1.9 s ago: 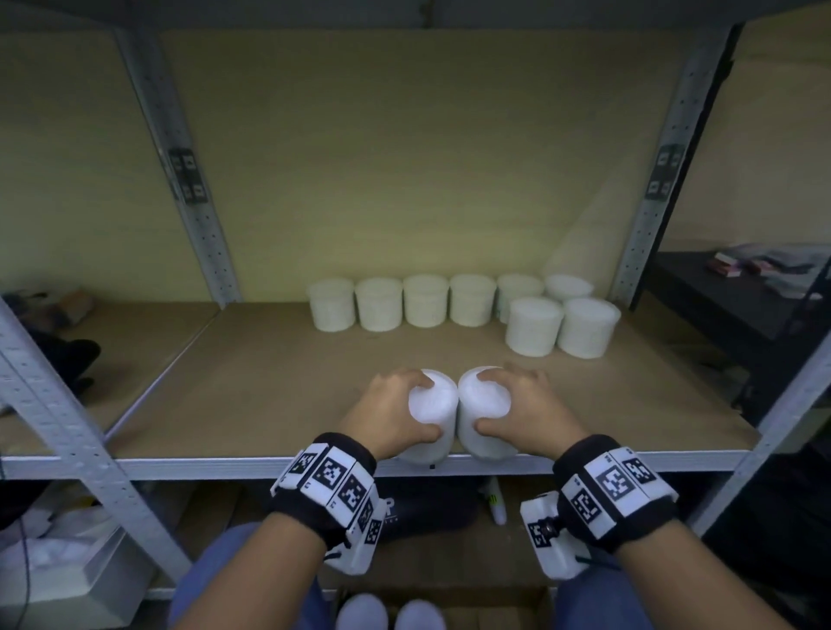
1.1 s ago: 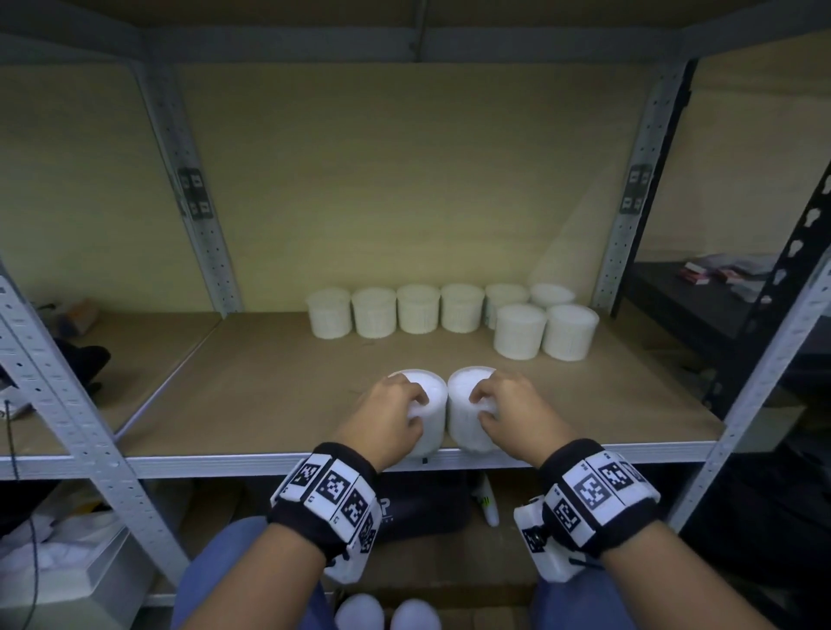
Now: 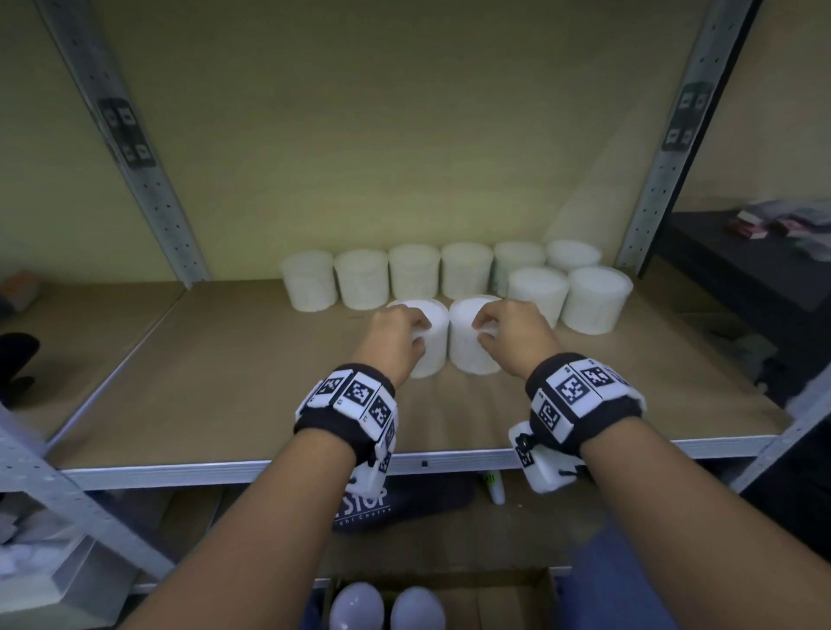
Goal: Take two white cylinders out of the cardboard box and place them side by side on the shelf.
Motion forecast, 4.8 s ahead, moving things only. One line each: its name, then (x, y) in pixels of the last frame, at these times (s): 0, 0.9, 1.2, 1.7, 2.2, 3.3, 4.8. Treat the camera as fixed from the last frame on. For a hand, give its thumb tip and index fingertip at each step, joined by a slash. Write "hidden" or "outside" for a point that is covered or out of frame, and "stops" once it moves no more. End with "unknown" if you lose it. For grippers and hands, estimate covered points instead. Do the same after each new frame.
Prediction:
white cylinder tub: (425, 338) (429, 302) (430, 302) (421, 300) stops
white cylinder tub: (474, 335) (470, 301) (469, 300) (478, 299) stops
white cylinder tub: (357, 608) (357, 608) (357, 608) (357, 608) (357, 608) (368, 614) outside
left hand: (416, 337)/(427, 319) (421, 295)/(429, 283) (433, 306)/(428, 278) (418, 367)/(409, 333) (382, 489)/(378, 442) outside/(356, 588) outside/(368, 593)
right hand: (485, 331)/(475, 323) (479, 293)/(472, 286) (473, 304)/(474, 281) (472, 377)/(472, 342) (433, 485)/(432, 445) outside/(426, 596) outside/(411, 593)

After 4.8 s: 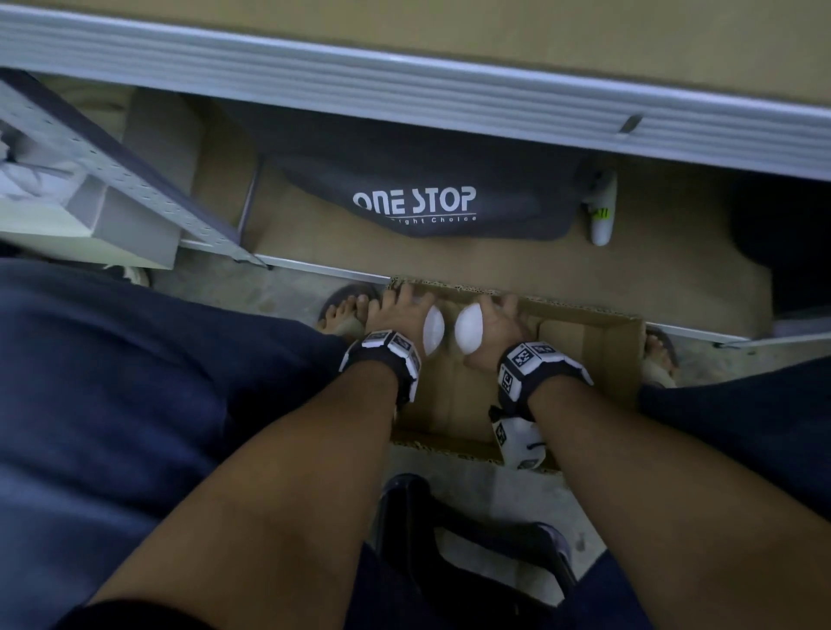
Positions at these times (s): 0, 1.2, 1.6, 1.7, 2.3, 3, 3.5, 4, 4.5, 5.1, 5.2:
white cylinder tub: (426, 331) (430, 225) outside outside outside outside outside outside outside outside outside
white cylinder tub: (475, 330) (622, 234) outside outside outside outside outside outside outside outside outside
left hand: (426, 353)/(429, 300) (438, 350)/(488, 73) (499, 16)/outside outside outside outside outside outside outside outside outside
right hand: (466, 363)/(475, 310) (660, 363)/(619, 88) (737, 13)/outside outside outside outside outside outside outside outside outside

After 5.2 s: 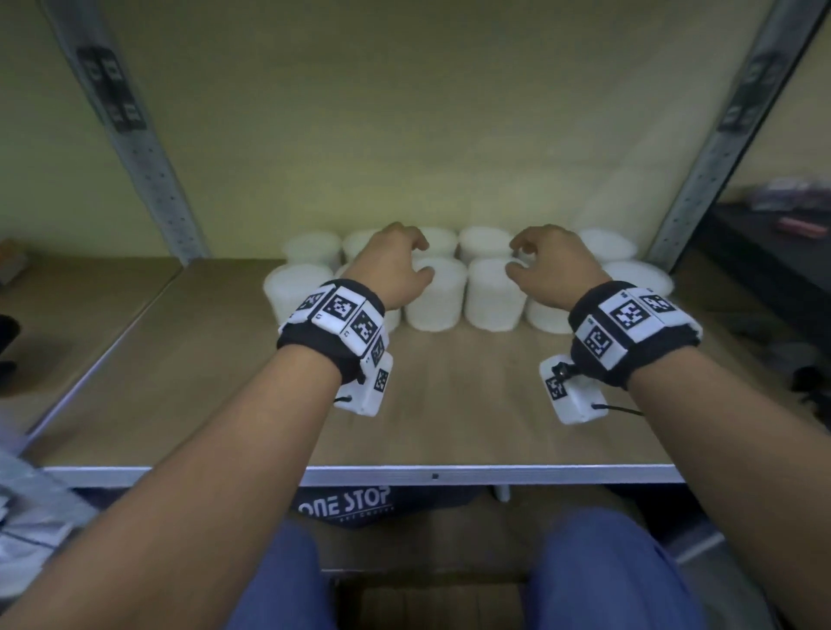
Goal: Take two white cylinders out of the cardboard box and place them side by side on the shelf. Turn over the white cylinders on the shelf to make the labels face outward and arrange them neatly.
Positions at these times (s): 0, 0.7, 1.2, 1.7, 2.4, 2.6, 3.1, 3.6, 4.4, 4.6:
white cylinder tub: (548, 309) (568, 297) stops
white cylinder tub: (644, 282) (619, 300) stops
left hand: (432, 265)/(426, 244) (596, 275)/(570, 253) (589, 281)/(570, 266) stops
right hand: (510, 263)/(512, 245) (620, 275)/(636, 267) (616, 280)/(629, 270) (624, 287)/(628, 273) (626, 284)/(630, 268) (640, 284)/(617, 268) (627, 286)/(623, 266) (618, 283)/(627, 267) (625, 284)/(628, 267) (630, 276)/(636, 263)

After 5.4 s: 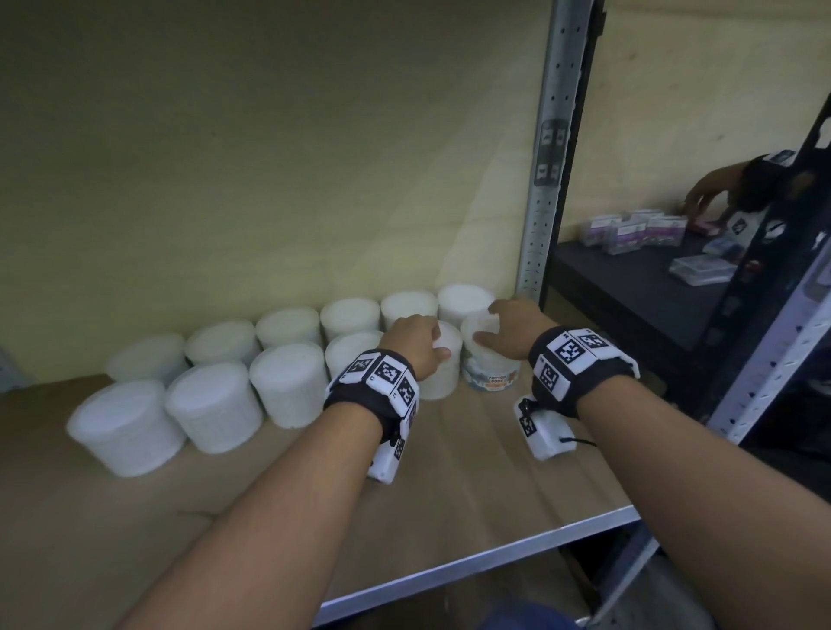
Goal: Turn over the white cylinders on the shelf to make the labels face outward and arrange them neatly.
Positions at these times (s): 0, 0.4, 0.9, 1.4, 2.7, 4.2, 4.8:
white cylinder tub: (439, 361) (439, 362) (434, 363) (439, 363) (433, 364) (465, 423) (489, 467)
white cylinder tub: (490, 355) (489, 355) (492, 354) (493, 354) (494, 353) (535, 419) (571, 465)
left hand: (446, 348)/(433, 332) (447, 347)/(433, 331) (435, 354)/(440, 335) (453, 340)/(430, 323) (434, 349)/(446, 322) (480, 408)/(461, 372) (511, 457)/(492, 412)
right hand: (476, 333)/(495, 312) (480, 342)/(487, 316) (482, 341)/(487, 315) (482, 341)/(487, 317) (482, 342)/(488, 316) (520, 398)/(523, 365) (555, 440)/(549, 400)

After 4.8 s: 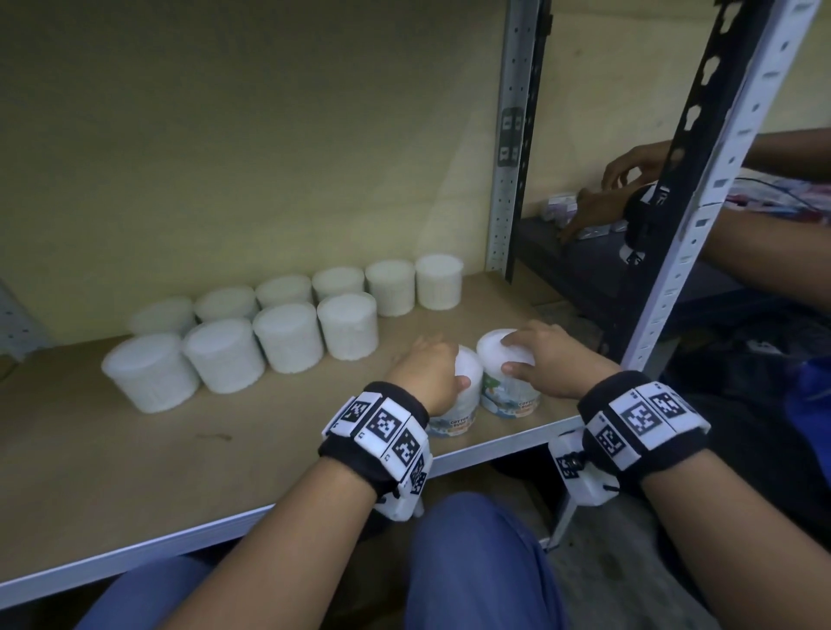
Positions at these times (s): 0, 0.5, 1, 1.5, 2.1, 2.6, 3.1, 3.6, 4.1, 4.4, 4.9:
white cylinder tub: (290, 336) (290, 336) (290, 336) (301, 338) (306, 339) stops
white cylinder tub: (509, 374) (515, 341) stops
left hand: (467, 375)/(455, 346) (455, 361)/(441, 334) (335, 329)/(325, 308) (293, 308)/(281, 294) (300, 318)/(289, 305) stops
right hand: (502, 364)/(501, 337) (484, 341)/(485, 320) (364, 306)/(373, 290) (328, 305)/(350, 294) (341, 312)/(347, 289) (322, 313)/(348, 293) (330, 308)/(345, 292) (340, 318)/(335, 297) (327, 314)/(348, 294) (346, 317)/(332, 294) (328, 316)/(340, 290)

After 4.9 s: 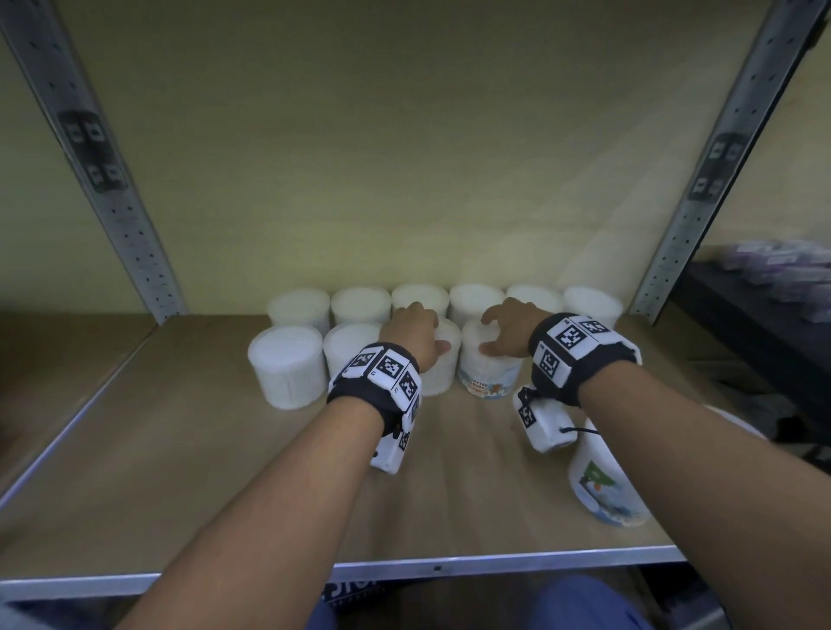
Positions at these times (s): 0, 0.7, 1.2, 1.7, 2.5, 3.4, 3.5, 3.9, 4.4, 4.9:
left hand: (447, 341)/(432, 322) (447, 341)/(432, 322) (447, 343)/(433, 321) (427, 343)/(442, 319) (430, 342)/(442, 319) (435, 335)/(443, 317) (449, 329)/(433, 314) (443, 342)/(431, 319) (448, 341)/(428, 320) (444, 349)/(435, 324)
right hand: (478, 343)/(487, 314) (482, 343)/(492, 312) (489, 349)/(485, 315) (489, 346)/(488, 314) (488, 347)/(493, 323) (487, 346)/(493, 323) (488, 347)/(493, 323) (487, 348)/(492, 321) (489, 349)/(493, 324) (488, 355)/(497, 327)

